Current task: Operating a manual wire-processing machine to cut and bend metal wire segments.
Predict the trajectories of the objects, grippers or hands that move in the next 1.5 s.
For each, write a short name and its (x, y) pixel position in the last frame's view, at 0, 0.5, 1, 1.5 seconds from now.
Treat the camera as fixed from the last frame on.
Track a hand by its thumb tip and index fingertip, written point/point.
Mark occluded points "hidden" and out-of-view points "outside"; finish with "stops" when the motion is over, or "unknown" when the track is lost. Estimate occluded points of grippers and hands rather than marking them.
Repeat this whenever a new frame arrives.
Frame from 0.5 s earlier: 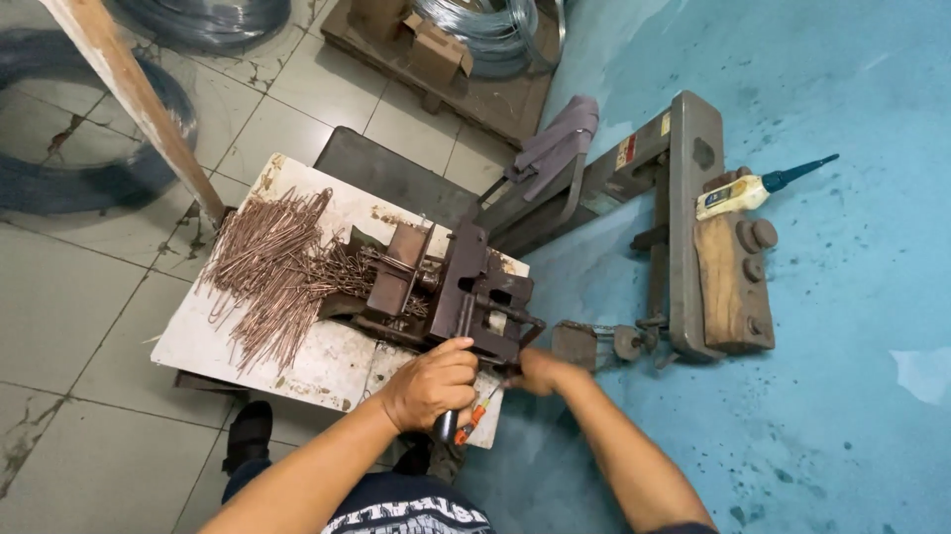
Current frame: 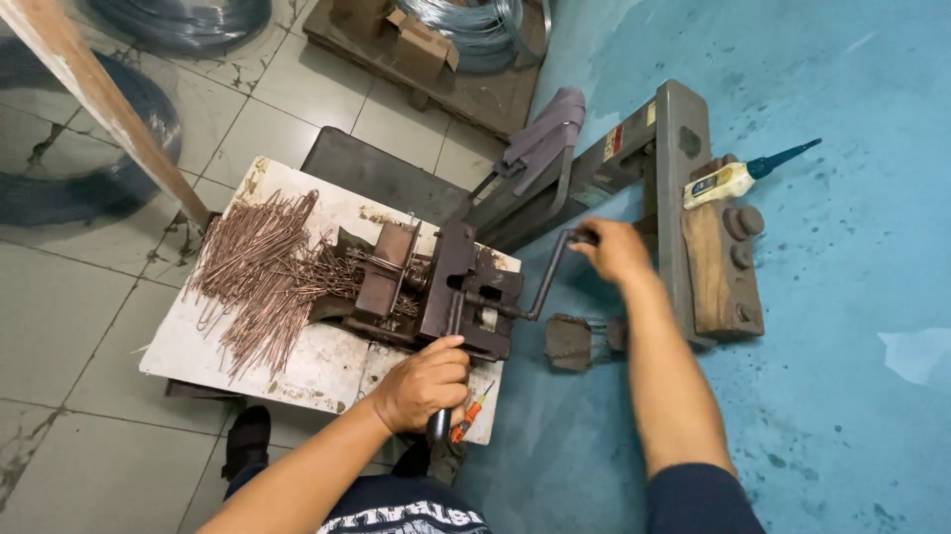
black metal crank handle: (550, 273) (533, 364) (533, 281) (520, 349)
right hand: (567, 252)/(575, 239) (539, 428)/(544, 416) (539, 257)/(541, 250) (481, 391)/(511, 405)

